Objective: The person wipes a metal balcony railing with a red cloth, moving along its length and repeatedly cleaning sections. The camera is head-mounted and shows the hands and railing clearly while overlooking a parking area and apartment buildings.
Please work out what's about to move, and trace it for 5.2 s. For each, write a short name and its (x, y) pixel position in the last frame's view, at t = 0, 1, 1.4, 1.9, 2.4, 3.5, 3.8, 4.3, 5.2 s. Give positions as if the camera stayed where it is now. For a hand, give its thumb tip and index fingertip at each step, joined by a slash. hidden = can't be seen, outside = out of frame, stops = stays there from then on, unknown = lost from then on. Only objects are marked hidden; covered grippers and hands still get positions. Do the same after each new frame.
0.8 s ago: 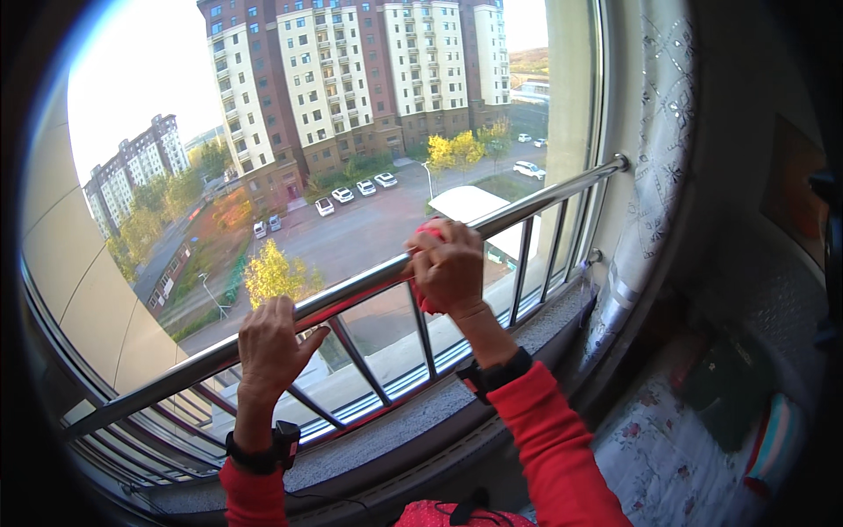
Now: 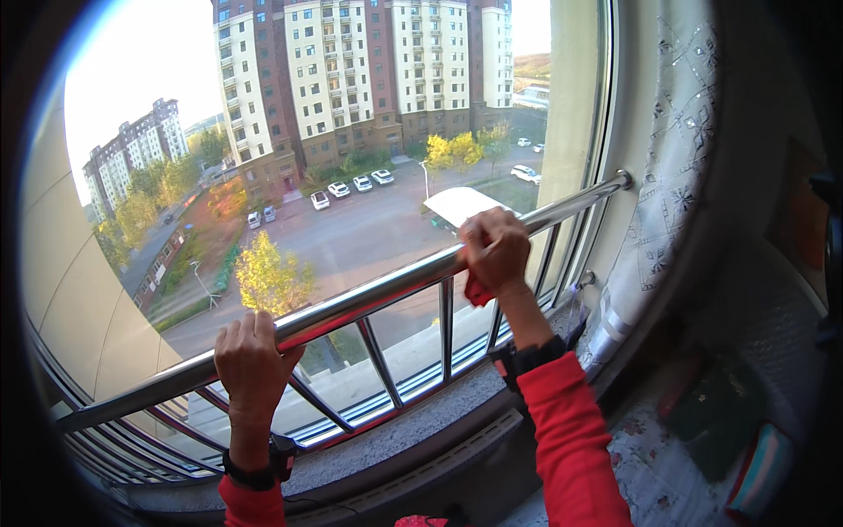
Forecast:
red cloth: (477, 274) (551, 225) (592, 205) (610, 196) (586, 209) (417, 295) (509, 248) (550, 232) (494, 254)
left hand: (299, 342)/(267, 331) (286, 344)/(247, 344) (216, 349)/(216, 364) (215, 359)/(210, 368) (230, 343)/(233, 358) (283, 325)/(272, 331) (276, 325)/(268, 328) (275, 325)/(265, 331) (254, 331)/(254, 338)
right hand: (467, 223)/(472, 229) (555, 189)/(548, 200) (598, 175)/(590, 184) (614, 166)/(606, 175) (590, 176)/(583, 188) (408, 261)/(415, 266) (515, 211)/(509, 222) (552, 193)/(547, 202) (493, 221)/(489, 228)

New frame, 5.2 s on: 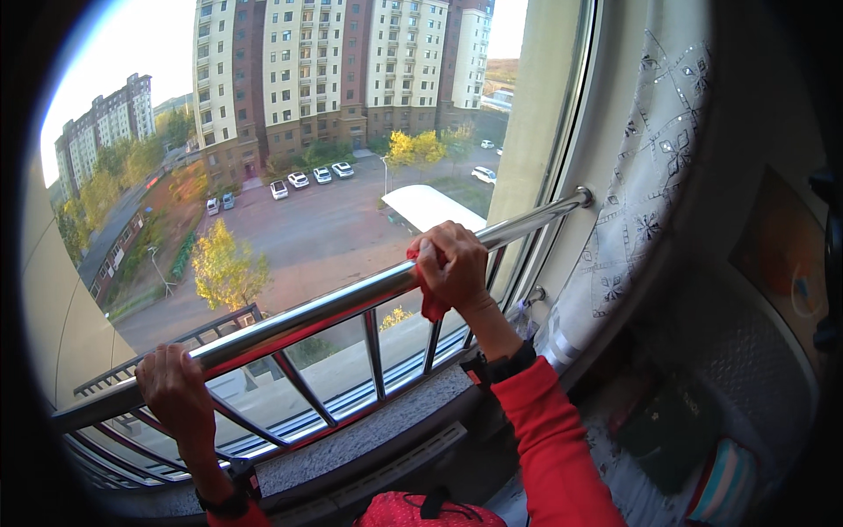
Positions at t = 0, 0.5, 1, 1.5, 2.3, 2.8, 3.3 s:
red cloth: (427, 279) (511, 242) (549, 221) (515, 243) (276, 309) (279, 307) (155, 397)
left hand: (178, 354)/(180, 359) (165, 357)/(168, 361) (159, 365)/(164, 371) (164, 360)/(172, 367) (375, 393)/(308, 300) (324, 326)/(308, 300) (139, 377)/(130, 369)
right hand: (427, 243)/(423, 250) (518, 206)/(509, 213) (554, 187)/(546, 193) (520, 202)/(514, 211) (285, 312)/(285, 287) (379, 248)/(378, 271) (384, 246)/(391, 269)

